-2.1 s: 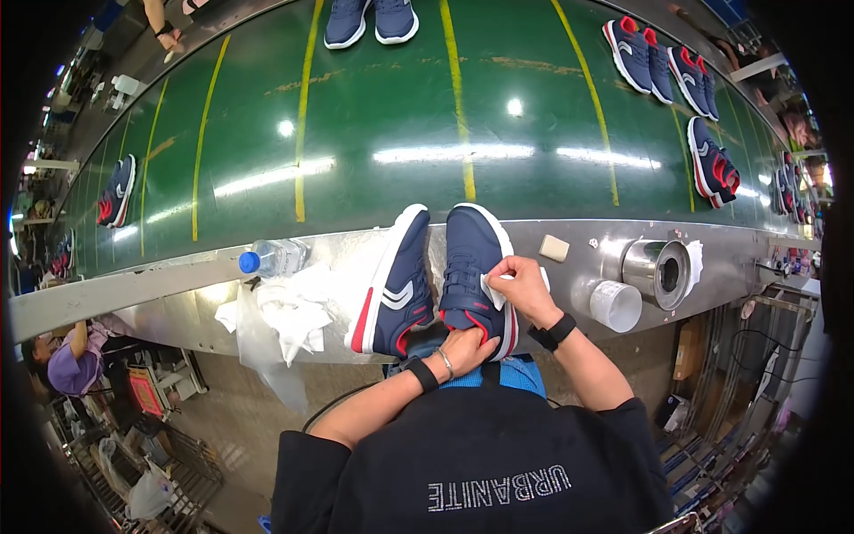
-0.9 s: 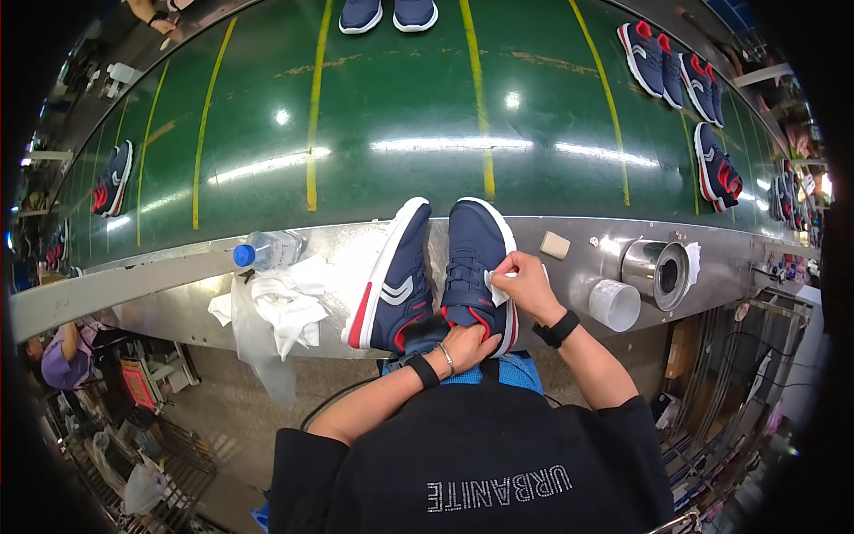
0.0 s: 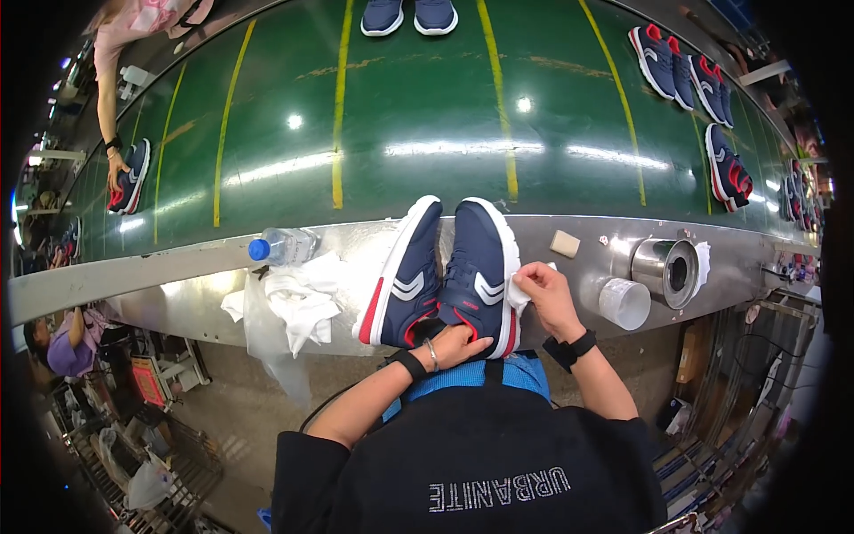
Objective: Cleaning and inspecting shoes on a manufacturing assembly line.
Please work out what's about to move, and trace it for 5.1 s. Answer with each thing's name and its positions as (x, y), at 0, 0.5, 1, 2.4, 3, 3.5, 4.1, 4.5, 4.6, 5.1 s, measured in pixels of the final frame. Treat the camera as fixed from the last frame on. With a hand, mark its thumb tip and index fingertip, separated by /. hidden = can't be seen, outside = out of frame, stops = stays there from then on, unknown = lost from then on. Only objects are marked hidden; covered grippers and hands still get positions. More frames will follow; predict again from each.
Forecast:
small white wiping cloth: (518, 292) (525, 264) hidden hidden hidden hidden (511, 267) (479, 290) (494, 292) (567, 298)
left hand: (493, 339)/(470, 346) (490, 338)/(468, 345) (489, 337)/(465, 342) (495, 338)/(471, 345) (495, 337)/(471, 346) (493, 336)/(470, 344) (487, 337)/(465, 341) (452, 344)/(444, 321) (409, 322)/(397, 299) (380, 301)/(369, 278)
right hand: (513, 280)/(514, 279) (512, 275)/(514, 273) (489, 277)/(488, 275) (492, 280)/(494, 277) (494, 277)/(493, 276) (492, 266)/(491, 264) (503, 289)/(505, 288) (476, 299)/(477, 295) (438, 290)/(439, 286) (567, 302)/(570, 293)

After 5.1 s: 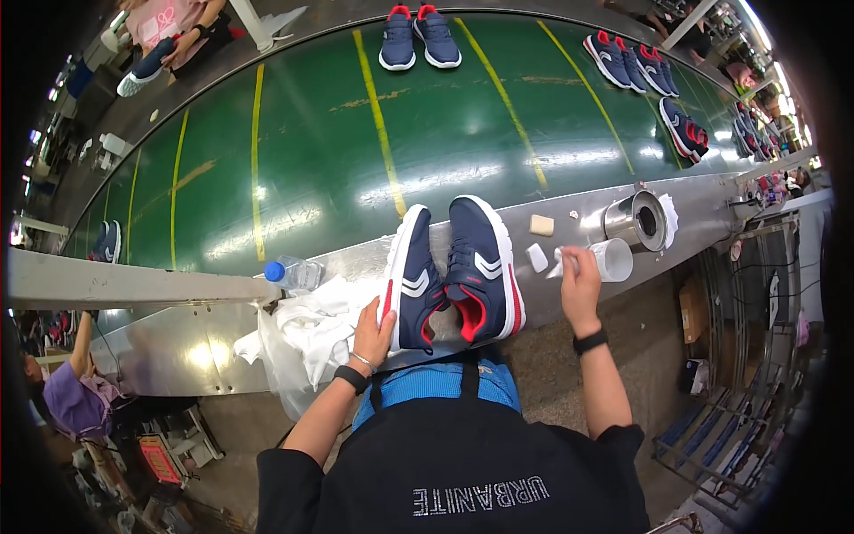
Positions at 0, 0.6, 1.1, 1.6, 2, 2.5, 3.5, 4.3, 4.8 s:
navy sneaker with red lining and white sole: (412, 280) (407, 280) (413, 249) (422, 243) (425, 248) (416, 251) (408, 231) (420, 279) (414, 281)
navy sneaker with red lining and white sole: (483, 270) (479, 268) (488, 244) (483, 241) (476, 244) (475, 250) (487, 240) (487, 274) (486, 275)
small white wiping cloth: (558, 263) (565, 243) stops
left hand: (390, 314)/(376, 297) (385, 298)/(374, 282) (381, 248)/(410, 247) (391, 246)/(423, 244) (394, 249)/(420, 244) (393, 259)/(410, 253) (378, 241)/(408, 235) (406, 310)/(413, 291) (403, 306)/(408, 291)
right hand: (559, 265)/(559, 256) (500, 274)/(490, 267) (517, 236)/(488, 231) (509, 235)/(481, 229) (497, 269)/(482, 270) (496, 274)/(512, 248) (505, 241)/(489, 247) (501, 295)/(493, 283) (496, 297)/(490, 280)

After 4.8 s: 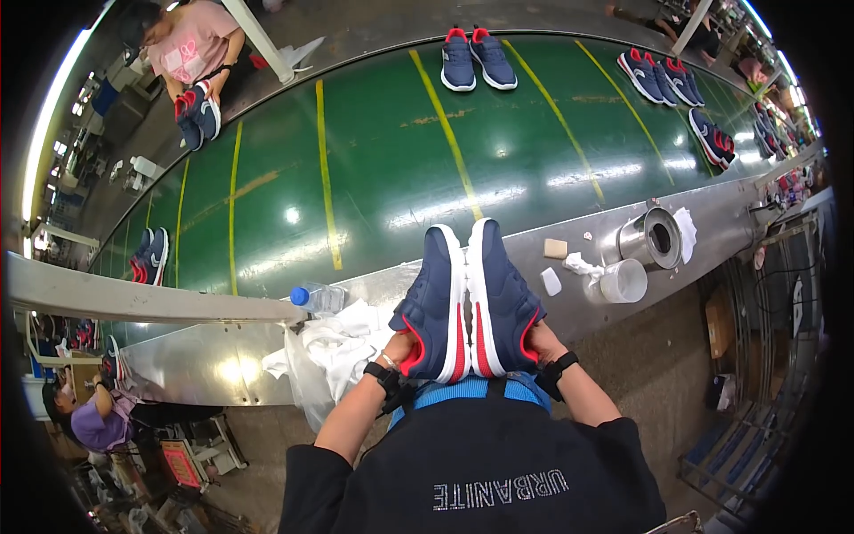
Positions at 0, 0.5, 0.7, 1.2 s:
left hand: (422, 329)/(428, 315) (421, 324)/(425, 308) (420, 327)/(424, 308) (436, 333)/(416, 302)
right hand: (512, 321)/(507, 304) (512, 318)/(505, 302) (516, 320)/(510, 301) (493, 346)/(490, 313)

